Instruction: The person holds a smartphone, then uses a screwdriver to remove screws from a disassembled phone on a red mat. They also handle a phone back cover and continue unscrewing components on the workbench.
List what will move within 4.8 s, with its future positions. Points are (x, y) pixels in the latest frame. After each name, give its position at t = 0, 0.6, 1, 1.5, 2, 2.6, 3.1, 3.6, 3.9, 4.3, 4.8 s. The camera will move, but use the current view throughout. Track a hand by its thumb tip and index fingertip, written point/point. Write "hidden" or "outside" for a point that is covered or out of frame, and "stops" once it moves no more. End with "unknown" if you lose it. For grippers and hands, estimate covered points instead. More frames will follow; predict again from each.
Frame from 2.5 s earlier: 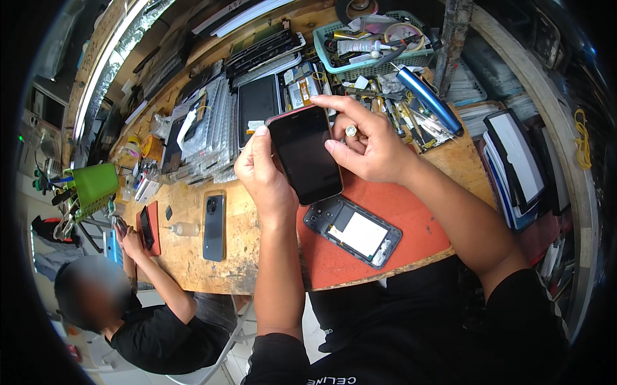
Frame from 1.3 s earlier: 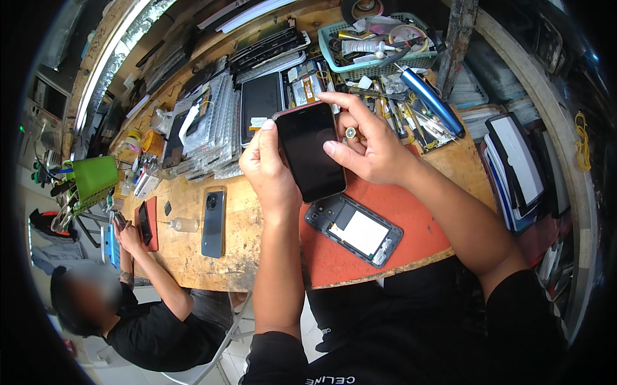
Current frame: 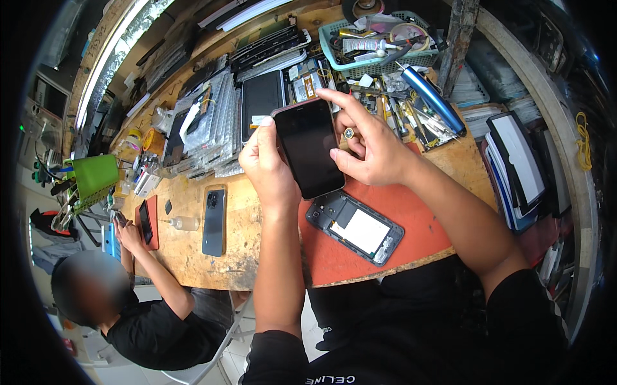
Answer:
black smartphone: (309, 149) (294, 145) (304, 147) (316, 150) (309, 148) (295, 144) (303, 133) (309, 137) stops
small gold screwdriver: (349, 135) (341, 149) (347, 139) (356, 126) hidden hidden hidden hidden hidden hidden hidden
left hand: (263, 120)/(288, 121) (244, 118)/(268, 123) (256, 119)/(280, 121) (267, 122)/(290, 123) (260, 120)/(285, 119) (245, 119)/(268, 118) (259, 117)/(276, 114) (270, 120)/(269, 119) (267, 122)/(268, 120) (268, 125)/(269, 122) (258, 123)/(257, 121)
right hand: (337, 158)/(322, 93) (335, 175)/(318, 129) (334, 160)/(326, 117) (334, 147)/(335, 114) (330, 158)/(329, 116) (345, 140)/(333, 113) (360, 103)/(347, 86) (359, 101)/(346, 84) (354, 103)/(342, 88) outside outside

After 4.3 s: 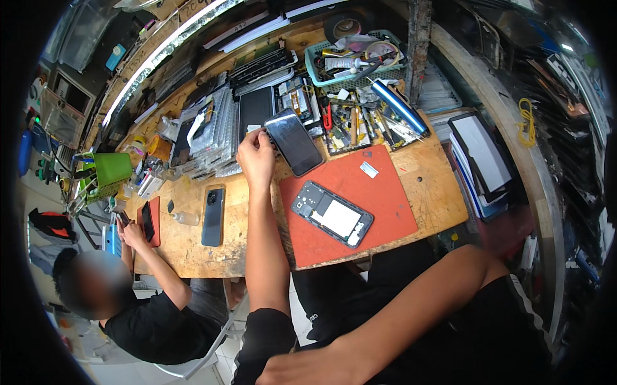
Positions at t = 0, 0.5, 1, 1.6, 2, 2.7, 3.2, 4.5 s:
small gold screwdriver: hidden hidden hidden hidden hidden (385, 179) (381, 172) (347, 176)
blue-gray phone back cover: (213, 216) (213, 216) (213, 216) (213, 216) (213, 216) (213, 216) (221, 224) (265, 233)
clear phone case: (213, 216) (213, 216) (213, 216) (213, 216) (213, 216) (213, 216) (220, 222) (258, 231)
left hand: (261, 133)/(262, 132) (253, 131)/(252, 130) (251, 138)/(252, 135) (249, 133)/(250, 130) (240, 132)/(242, 129) (207, 248)/(204, 248) (239, 245)/(219, 234) (280, 265)/(268, 246)
right hand: outside outside (238, 373)/(237, 359) (342, 177)/(330, 165) (354, 150)/(340, 133) (387, 167)/(386, 158) (384, 178)/(378, 162) (312, 257)/(290, 247)

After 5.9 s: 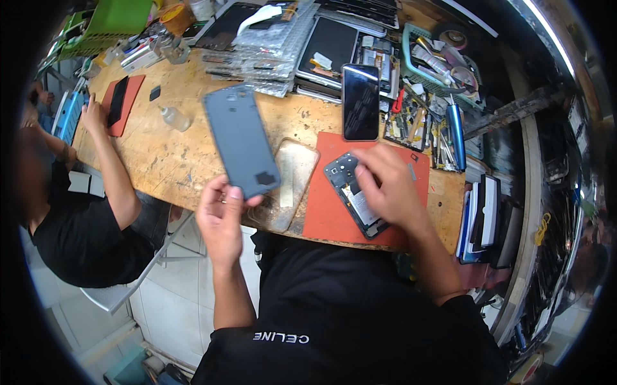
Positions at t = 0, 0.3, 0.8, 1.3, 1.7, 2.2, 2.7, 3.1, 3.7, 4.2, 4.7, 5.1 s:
blue-gray phone back cover: (241, 142) (323, 148) (312, 146) (322, 142) (322, 144) (251, 147) (273, 158) (271, 153) stops
left hand: (234, 188)/(231, 175) (306, 196)/(304, 183) (296, 196)/(297, 190) (298, 190)/(308, 187) (301, 190)/(309, 186) (233, 182)/(235, 175) (285, 200)/(283, 200) (302, 209)/(301, 209) (311, 200)/(310, 201) stops
right hand: (361, 170)/(355, 152) (348, 199)/(349, 195) (345, 195)/(343, 190) (351, 197)/(346, 188) (353, 199)/(346, 188) (434, 158)/(433, 140) (379, 150)/(375, 134) (365, 156)/(358, 132) (369, 70)/(371, 66) (365, 90)/(368, 66) (360, 98)/(367, 67) (359, 94)/(367, 68)

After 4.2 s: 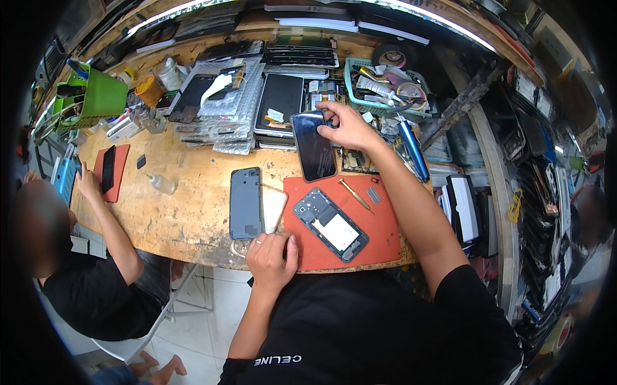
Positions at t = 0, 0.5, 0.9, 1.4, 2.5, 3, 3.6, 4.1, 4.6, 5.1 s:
black smartphone: (313, 145) (314, 146) (313, 147) (307, 143) (312, 147) (312, 147) (323, 71) (315, 51) (320, 61) (321, 62)
right hand: (319, 131)/(319, 108) (316, 139)/(318, 110) (314, 136)/(318, 110) (293, 147)/(318, 109) (323, 151)/(338, 108) (319, 143)/(340, 106) (309, 87)/(340, 48) (305, 62)/(333, 33) (320, 78)/(346, 46) (381, 110)/(392, 92)

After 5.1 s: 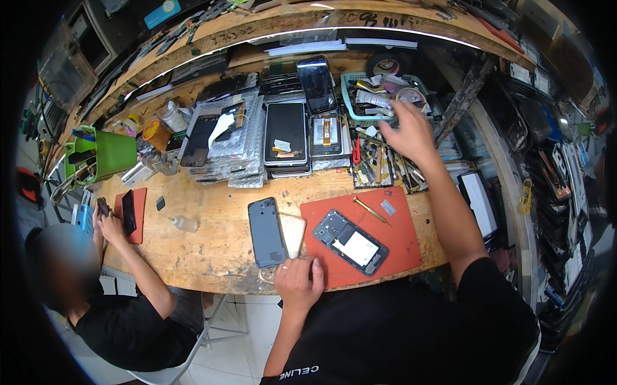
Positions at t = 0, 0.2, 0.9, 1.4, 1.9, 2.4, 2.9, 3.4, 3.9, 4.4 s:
blue electric screwdriver: (414, 149) (413, 146) (433, 184) (403, 224) (371, 234) (368, 238) (367, 239) (366, 240) (366, 237) (372, 244)
left hand: (314, 261)/(313, 262) (317, 259)/(314, 258) (321, 267)/(322, 263) (322, 267)/(323, 262) (371, 260)/(350, 225) (371, 263)/(348, 230) (371, 265)/(348, 232) (370, 265)/(347, 233) (371, 263)/(349, 230) (349, 263)/(334, 236)
right hand: (383, 122)/(390, 102) (410, 156)/(419, 141) (428, 185)/(424, 184) (398, 211)/(377, 208) (375, 230)/(353, 214) (370, 236)/(351, 225) (371, 236)/(351, 226) (370, 236)/(350, 224) (375, 232)/(353, 228) (371, 231)/(351, 220)

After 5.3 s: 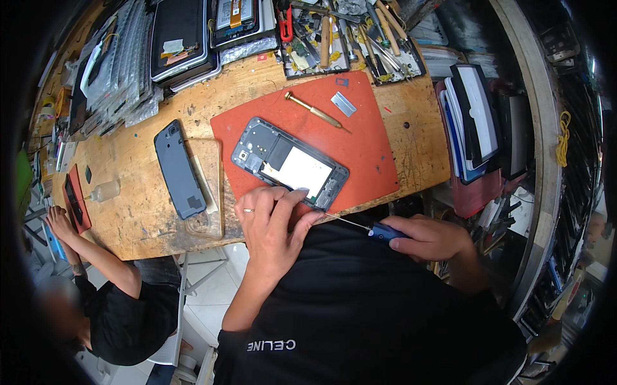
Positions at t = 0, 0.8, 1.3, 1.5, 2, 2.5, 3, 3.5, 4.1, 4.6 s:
blue electric screwdriver: (395, 235) (378, 232) (368, 227) (363, 226) (373, 228) (365, 225) (359, 223) (355, 225) (353, 223) (373, 228)
left hand: (318, 215)/(302, 193) (307, 211)/(288, 191) (294, 203)/(272, 183) (292, 202)/(271, 183) (300, 206)/(273, 185) (296, 204)/(271, 183) (289, 199)/(264, 182) (287, 197)/(263, 182) (285, 194)/(264, 180) (291, 231)/(283, 223)
right hand: (391, 245)/(380, 235) (375, 242)/(365, 230) (364, 237)/(353, 219) (359, 235)/(348, 215) (370, 238)/(358, 228) (361, 235)/(348, 217) (353, 235)/(345, 217) (350, 235)/(349, 225) (349, 233)/(349, 226) (368, 247)/(365, 232)

